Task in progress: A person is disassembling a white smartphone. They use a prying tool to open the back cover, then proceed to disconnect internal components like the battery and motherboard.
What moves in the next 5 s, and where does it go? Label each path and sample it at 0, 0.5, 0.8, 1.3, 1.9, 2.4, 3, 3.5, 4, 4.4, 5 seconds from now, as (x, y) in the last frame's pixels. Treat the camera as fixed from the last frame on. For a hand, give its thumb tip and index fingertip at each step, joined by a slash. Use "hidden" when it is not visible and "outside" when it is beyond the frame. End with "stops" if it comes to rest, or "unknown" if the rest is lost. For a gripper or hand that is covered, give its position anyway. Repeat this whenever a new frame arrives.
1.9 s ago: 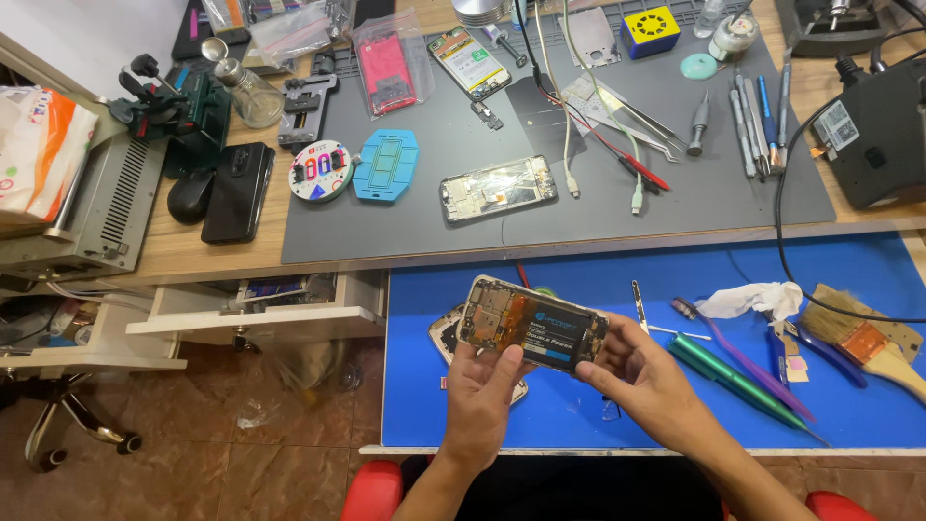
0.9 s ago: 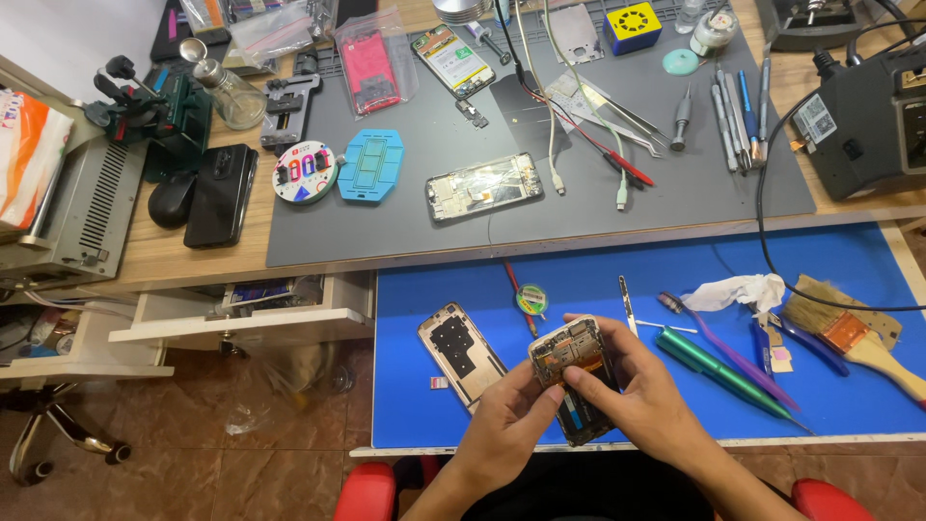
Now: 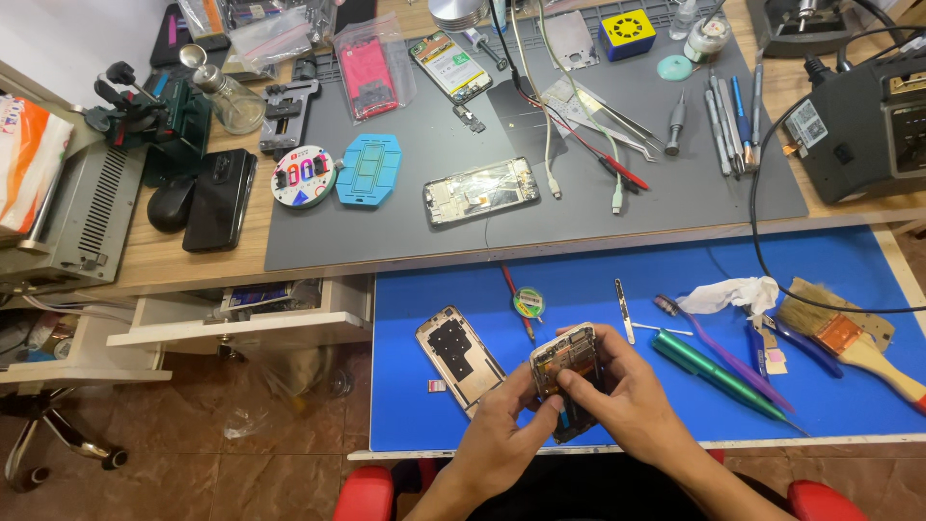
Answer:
white smartphone with exposed battery and motherboard: (573, 381) (530, 343) (524, 343) (548, 355) (552, 354) (553, 354) (553, 353) (550, 342) (523, 275) (514, 268) (514, 270)
left hand: (559, 398)/(572, 361) (535, 370)/(536, 321) (545, 388)/(536, 323) (567, 392)/(539, 319) (571, 398)/(538, 318) (573, 397)/(542, 318) (573, 401)/(543, 318) (569, 383)/(540, 307) (543, 317)/(514, 237) (527, 310)/(503, 230) (527, 312)/(507, 232)
right hand: (561, 374)/(560, 340) (536, 412)/(540, 321) (534, 420)/(536, 357) (570, 380)/(565, 382) (573, 385)/(577, 394) (574, 388)/(581, 396) (574, 389)/(582, 399) (571, 374)/(580, 381) (548, 303)/(556, 314) (537, 300)/(545, 310) (536, 301)/(539, 315)

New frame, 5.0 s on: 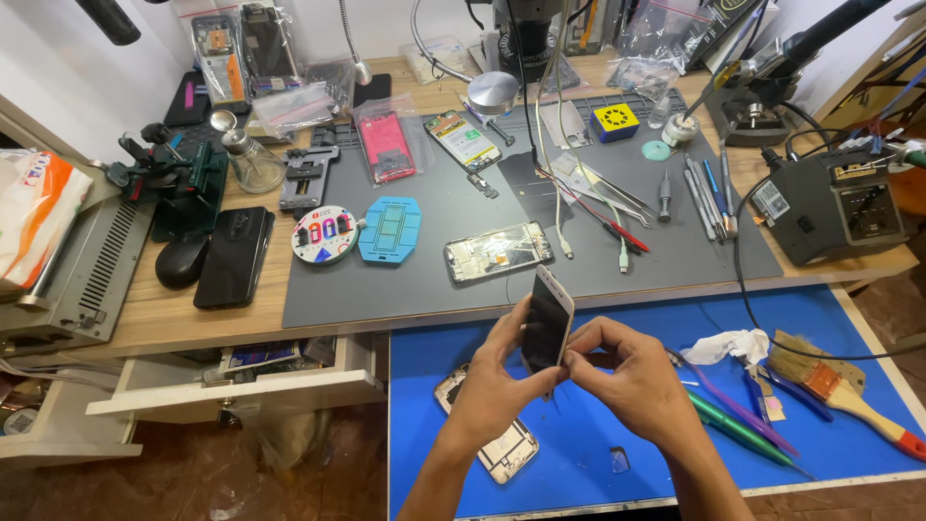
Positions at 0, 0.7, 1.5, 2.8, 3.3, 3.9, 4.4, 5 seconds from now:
white smartphone with exposed battery and motherboard: (547, 327) (548, 327) (550, 327) (563, 317) (566, 308) (564, 306) (568, 297) (552, 310)
left hand: (568, 367)/(538, 292) (569, 366)/(537, 292) (574, 365)/(537, 292) (530, 334)/(536, 291) (536, 345)/(526, 287) (533, 346)/(519, 288) (536, 339)/(521, 281) (534, 348)/(511, 281)
right hand: (567, 357)/(572, 370) (567, 355)/(571, 368) (572, 352)/(574, 363) (601, 347)/(582, 324) (616, 340)/(593, 322) (623, 348)/(599, 323) (622, 336)/(598, 309) (599, 366)/(577, 328)

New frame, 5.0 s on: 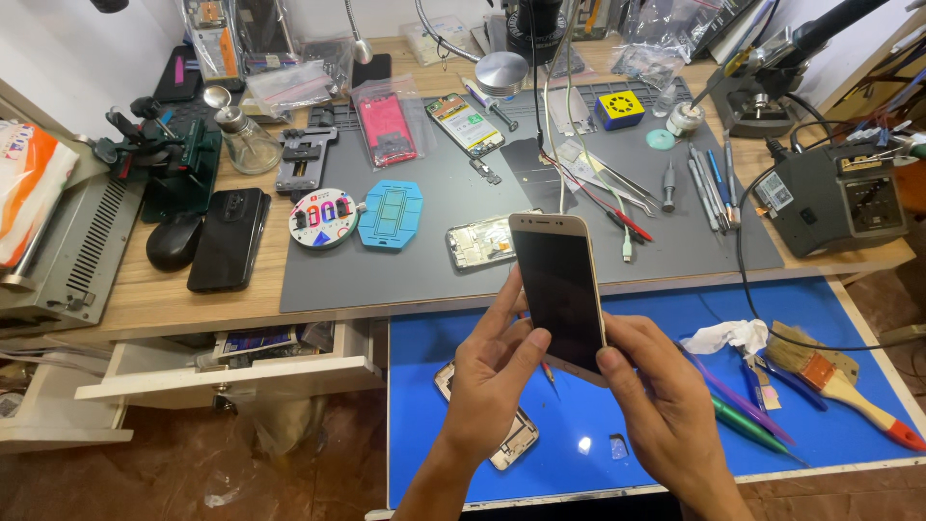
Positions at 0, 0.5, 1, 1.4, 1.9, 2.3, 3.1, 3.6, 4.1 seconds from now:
white smartphone with exposed battery and motherboard: (560, 297) (532, 315) (531, 316) (546, 325) (563, 331) (561, 329) (525, 316) (533, 321) (522, 334)
left hand: (541, 335)/(517, 268) (503, 321)/(576, 307) (492, 314)/(574, 295) (513, 322)/(592, 321) (537, 326)/(597, 314) (545, 329)/(596, 316) (486, 307)/(549, 280) (495, 315)/(519, 277) (498, 307)/(503, 292)
right hand: (608, 354)/(586, 315) (535, 399)/(541, 344) (558, 397)/(547, 363) (675, 358)/(626, 398) (665, 329)/(642, 387) (645, 347)/(623, 386) (622, 315)/(606, 324) (570, 362)/(547, 341) (560, 373)/(542, 355)

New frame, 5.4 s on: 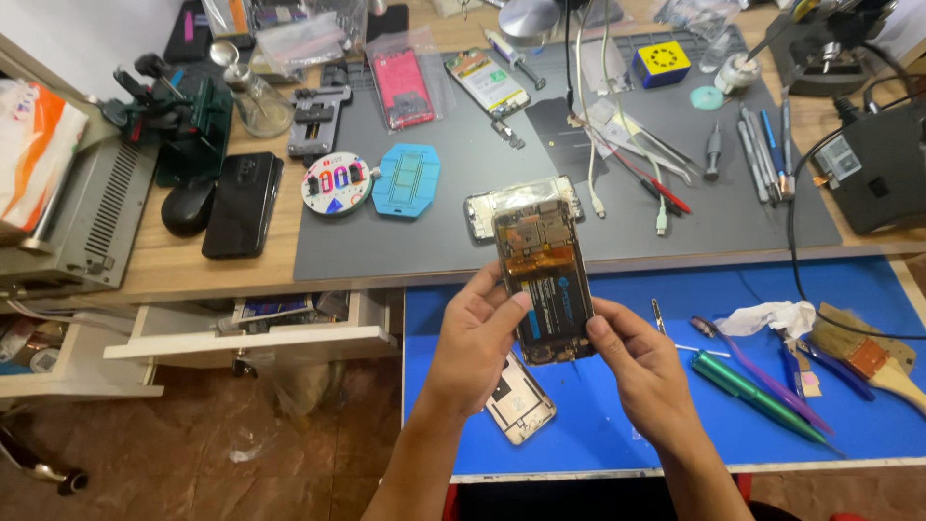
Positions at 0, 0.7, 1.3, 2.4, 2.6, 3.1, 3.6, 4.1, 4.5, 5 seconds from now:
white smartphone with exposed battery and motherboard: (546, 284) (464, 250) (469, 257) (504, 270) (516, 269) (487, 284) (476, 288) (468, 285) (488, 283) (515, 282)
phone back cover with black patch: (515, 397) (493, 383) (521, 376) stops
small SIM tray with red and white card: hidden (474, 405) (473, 407) (517, 381) stops
left hand: (527, 293)/(531, 255) (450, 274)/(447, 233) (451, 278)/(451, 236) (481, 285)/(485, 239) (495, 289)/(473, 231) (469, 308)/(513, 240) (447, 313)/(513, 246) (429, 301)/(509, 246) (490, 306)/(506, 236) (524, 298)/(518, 250)
right hand: (592, 321)/(568, 299) (506, 436)/(510, 370) (468, 404)/(484, 399) (560, 330)/(546, 297) (554, 333)/(552, 301) (578, 370)/(565, 331) (584, 361)/(569, 338) (576, 362)/(562, 342) (574, 367)/(561, 337) (565, 333)/(542, 303)

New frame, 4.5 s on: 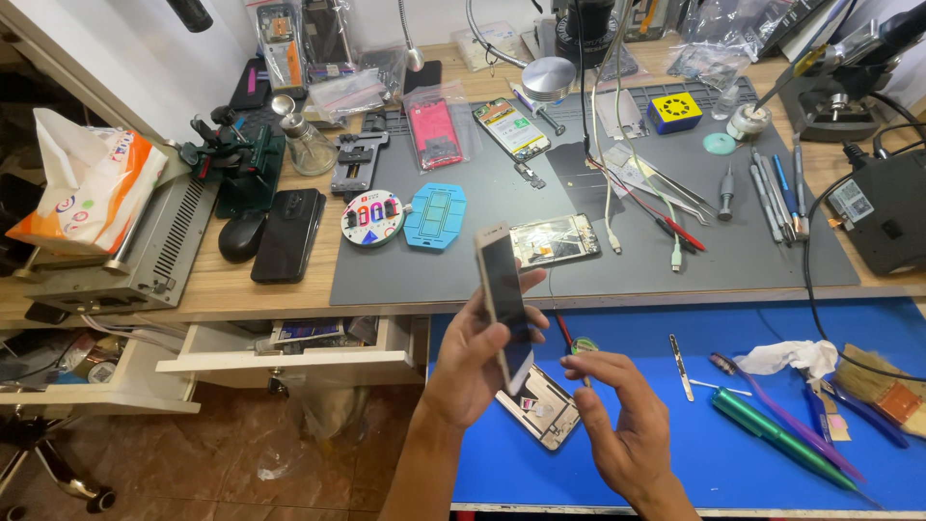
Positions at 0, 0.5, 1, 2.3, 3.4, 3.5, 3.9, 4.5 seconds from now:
white smartphone with exposed battery and motherboard: (505, 308) (530, 310) (529, 329) (540, 334) (548, 340) (547, 340) (543, 338) (527, 337)
left hand: (505, 328)/(522, 268) (537, 323)/(533, 281) (553, 332)/(574, 307) (556, 344)/(572, 320) (561, 350)/(583, 312) (561, 349)/(580, 310) (558, 346)/(577, 311) (549, 347)/(557, 329)
right hand: (584, 390)/(572, 362) (577, 360)/(556, 332) (667, 325)/(632, 382) (627, 322)/(617, 378) (606, 272)/(622, 347) (603, 272)/(622, 342) (597, 269)/(621, 336) (563, 323)/(551, 296)

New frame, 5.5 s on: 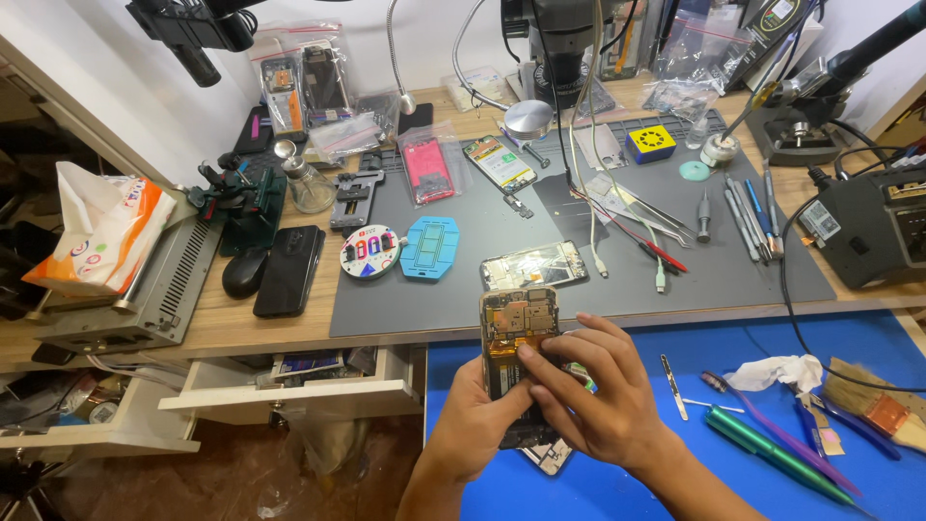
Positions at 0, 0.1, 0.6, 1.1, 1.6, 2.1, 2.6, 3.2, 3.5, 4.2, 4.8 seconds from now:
white smartphone with exposed battery and motherboard: (521, 366) (520, 367) (518, 366) (520, 365) (521, 363) (517, 359) (535, 373) (540, 387) (541, 390) (537, 383) (524, 376)
left hand: (541, 374)/(550, 345) (540, 372)/(551, 345) (540, 370)/(552, 343) (540, 369)/(552, 342) (540, 370)/(549, 356) (537, 367)/(541, 336) (555, 384)/(548, 321) (560, 395)/(560, 337) (558, 397)/(565, 347) (552, 390)/(553, 343) (535, 364)/(545, 333)
right hand: (542, 385)/(527, 352) (541, 384)/(526, 351) (541, 382)/(523, 351) (544, 379)/(528, 346) (542, 372)/(526, 339) (528, 368)/(520, 346) (565, 344)/(579, 258) (554, 354)/(538, 304) (552, 355)/(533, 311) (547, 350)/(525, 303) (606, 350)/(590, 414)

